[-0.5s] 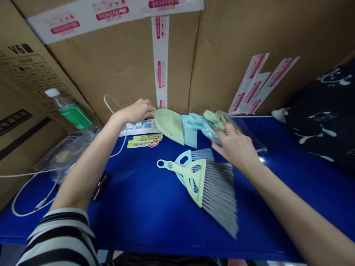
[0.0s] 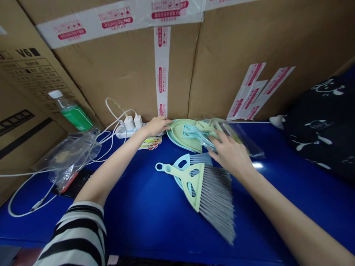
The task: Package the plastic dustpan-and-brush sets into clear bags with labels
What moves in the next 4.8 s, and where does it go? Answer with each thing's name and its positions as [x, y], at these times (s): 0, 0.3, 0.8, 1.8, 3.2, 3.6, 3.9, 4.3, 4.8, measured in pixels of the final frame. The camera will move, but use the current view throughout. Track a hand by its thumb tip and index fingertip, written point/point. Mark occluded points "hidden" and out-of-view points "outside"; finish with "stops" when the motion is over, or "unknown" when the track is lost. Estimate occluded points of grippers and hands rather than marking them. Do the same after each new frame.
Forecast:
green plastic dustpan: [181, 134] [179, 134] [174, 132] stops
green plastic dustpan: [223, 129] [221, 129] [218, 138] [155, 184] [115, 193] [127, 193] [136, 187] [148, 191] [161, 181]
green brush with grey bristles: [221, 129] [220, 128] [220, 136] [161, 173] [119, 193] [132, 191] [143, 184] [160, 185] [170, 173]
clear plastic bag: [236, 134] [234, 132] [226, 137] [161, 186] [126, 196] [139, 194] [147, 189] [158, 192] [100, 181]
yellow printed paper label: [234, 133] [232, 132] [229, 131] [180, 167] [146, 144] stops
left hand: [169, 128]/[172, 124] [164, 128]/[167, 125] [205, 131]/[210, 126] [123, 183]/[146, 170] [81, 210]/[98, 192] [96, 201]/[116, 186] [107, 193]/[127, 180] [128, 188]/[141, 179] [74, 194]/[96, 182]
right hand: [210, 145]/[207, 138] [206, 141]/[205, 131] [222, 136]/[219, 140] [181, 168]/[180, 163] [162, 166]/[163, 160] [173, 172]/[171, 167] [180, 172]/[172, 161] [177, 172]/[172, 159] [185, 162]/[179, 150]

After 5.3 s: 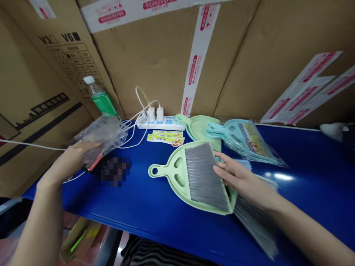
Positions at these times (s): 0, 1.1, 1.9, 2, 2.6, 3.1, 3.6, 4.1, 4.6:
green plastic dustpan: [193, 180] [210, 153] [202, 129] [204, 129] [214, 128] [213, 128] [207, 125] stops
green brush with grey bristles: [187, 174] [212, 167] [235, 181] [233, 199] stops
blue plastic dustpan: [243, 138] [243, 138] [243, 138] [243, 138] [245, 130] [243, 134] [245, 136] [212, 135] [182, 169]
blue hand brush: [242, 137] [242, 137] [242, 137] [242, 137] [244, 129] [242, 132] [245, 134] [211, 133] [178, 165]
clear plastic bag: [255, 143] [255, 143] [255, 143] [255, 143] [257, 129] [257, 131] [259, 137] [225, 137] [187, 174]
yellow printed paper label: [255, 140] [255, 140] [255, 140] [255, 140] [259, 128] [259, 128] [260, 133] [226, 134] [194, 164]
left hand: [91, 148]/[102, 146] [185, 176]/[185, 163] [176, 122]/[179, 117] [177, 121]/[182, 116] [188, 120]/[192, 115] [189, 117]/[193, 113] [227, 130]/[233, 125] [183, 137]/[196, 127] [144, 171]/[164, 158]
right hand: [211, 164]/[199, 150] [205, 191]/[210, 194] [228, 167]/[229, 170] [239, 153]/[238, 150] [250, 145]/[243, 140] [242, 146]/[240, 139] [257, 145]/[257, 142] [264, 147]/[249, 133] [210, 167]/[204, 163]

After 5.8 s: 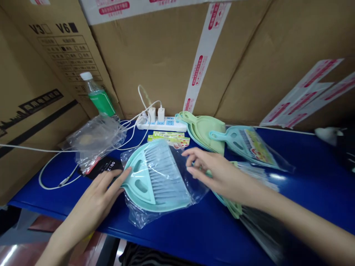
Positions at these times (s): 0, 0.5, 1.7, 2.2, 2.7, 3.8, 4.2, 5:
blue plastic dustpan: [155, 180] [196, 184] [203, 171] [203, 171] [216, 168] [197, 128] [201, 126] [210, 128]
blue hand brush: [150, 177] [189, 179] [193, 165] [193, 165] [209, 163] [243, 174] [242, 191] [242, 191]
clear plastic bag: [164, 185] [198, 189] [97, 135] stops
blue plastic dustpan: [245, 143] [245, 143] [245, 143] [245, 143] [245, 143] [245, 143] [247, 138] [266, 132]
blue hand brush: [243, 141] [243, 141] [243, 141] [243, 141] [243, 141] [243, 141] [246, 136] [265, 130]
clear plastic bag: [261, 149] [261, 149] [261, 149] [261, 149] [261, 149] [261, 149] [259, 138] [275, 135]
yellow printed paper label: [258, 146] [258, 146] [258, 146] [258, 146] [258, 146] [258, 146] [260, 136] [278, 131]
left hand: [122, 189]/[134, 169] [156, 180]/[168, 168] [67, 155]/[88, 149] [150, 167]/[153, 147] [185, 171]/[179, 159] [178, 124]/[183, 115] [182, 119]/[188, 111] [194, 116]/[199, 111]
right hand: [187, 164]/[179, 158] [216, 172]/[201, 159] [223, 168]/[207, 148] [225, 170]/[208, 148] [245, 184]/[226, 173] [231, 185]/[237, 187] [246, 154]/[247, 152] [278, 145]/[269, 149]

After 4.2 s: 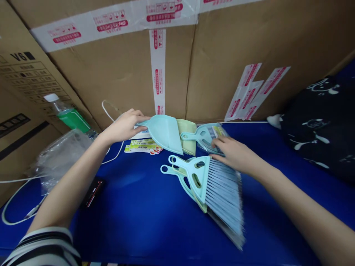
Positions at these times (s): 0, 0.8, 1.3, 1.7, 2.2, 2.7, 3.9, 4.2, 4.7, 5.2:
blue plastic dustpan: [165, 133] [177, 132] [184, 132] stops
blue plastic dustpan: [210, 137] [222, 130] [196, 139] [191, 142] [164, 175] [147, 185] [138, 185] [153, 186] [172, 172] [168, 173]
blue hand brush: [209, 135] [221, 128] [197, 138] [191, 140] [159, 172] [142, 182] [133, 182] [147, 182] [165, 168] [162, 170]
clear plastic bag: [219, 135] [230, 131] [204, 138] [199, 144] [164, 183] [146, 194] [136, 192] [148, 192] [71, 164] [66, 161]
yellow printed paper label: [220, 134] [230, 128] [208, 134] [202, 138] [179, 166] [168, 173] [146, 145] stops
left hand: [147, 129]/[154, 120] [160, 124]/[166, 119] [171, 133]/[179, 123] [177, 143]/[185, 137] [123, 181]/[146, 170] [107, 197]/[130, 185] [98, 192]/[118, 181] [121, 199]/[134, 191] [29, 205]/[45, 197] [38, 170]/[56, 170]
right hand: [209, 151]/[211, 149] [229, 140]/[225, 144] [209, 148]/[208, 153] [209, 149]/[206, 154] [186, 165]/[179, 160] [163, 172]/[158, 169] [151, 168]/[149, 161] [162, 173]/[160, 159] [178, 165]/[176, 148] [176, 167]/[175, 151]

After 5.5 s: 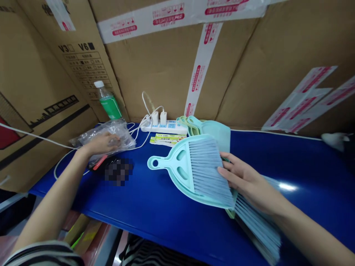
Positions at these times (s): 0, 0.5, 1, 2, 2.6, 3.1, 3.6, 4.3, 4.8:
blue hand brush: hidden hidden hidden [220, 190] [221, 190] [220, 189] [219, 189] [237, 193] [238, 196]
green brush with grey bristles: hidden hidden hidden [228, 183] [236, 190] [230, 185] [236, 189] [255, 196] [260, 196]
blue hand brush: [252, 218] [252, 218] [252, 218] [245, 190] [248, 195] [255, 191] [251, 193] [265, 191] [269, 192]
blue plastic dustpan: [196, 170] [197, 166] [214, 144] [221, 135] stops
blue hand brush: [190, 166] [193, 163] [223, 158] [240, 174] [243, 178] [234, 176] [245, 177] [258, 175] [274, 180]
left hand: [119, 140]/[119, 140] [165, 167]/[167, 151] [200, 164]/[197, 152] [205, 173]/[211, 154] [216, 178]/[214, 168] [205, 173]/[212, 164] [209, 173]/[212, 165] [206, 176]/[213, 167] [194, 173]/[204, 170]
right hand: [216, 165]/[206, 149] [220, 160]/[206, 146] [215, 179]/[218, 179] [240, 201]/[233, 179] [248, 210]/[240, 175] [246, 203]/[237, 176] [235, 195]/[228, 169] [251, 191]/[235, 171] [256, 199]/[246, 171]

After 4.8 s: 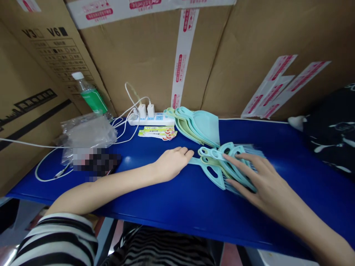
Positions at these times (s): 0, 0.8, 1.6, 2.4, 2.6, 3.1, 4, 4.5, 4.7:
blue hand brush: [216, 176] [215, 179] [220, 188] hidden hidden hidden hidden hidden hidden
green brush with grey bristles: [233, 173] [229, 176] hidden [234, 181] stops
blue hand brush: [240, 168] [240, 176] [237, 168] stops
blue hand brush: [244, 158] [253, 171] [260, 178] stops
left hand: [179, 160]/[188, 157] [160, 178]/[158, 180] [159, 177]/[161, 175] [159, 181]/[152, 182] [160, 184]/[147, 186] [157, 181]/[145, 186] [155, 181]/[142, 190] [153, 181]/[140, 191] [151, 182]/[140, 191]
right hand: [230, 176]/[221, 152] [218, 171]/[216, 150] [180, 163]/[176, 159] [180, 168]/[175, 168] [180, 173]/[173, 173] [175, 173]/[177, 176] stops

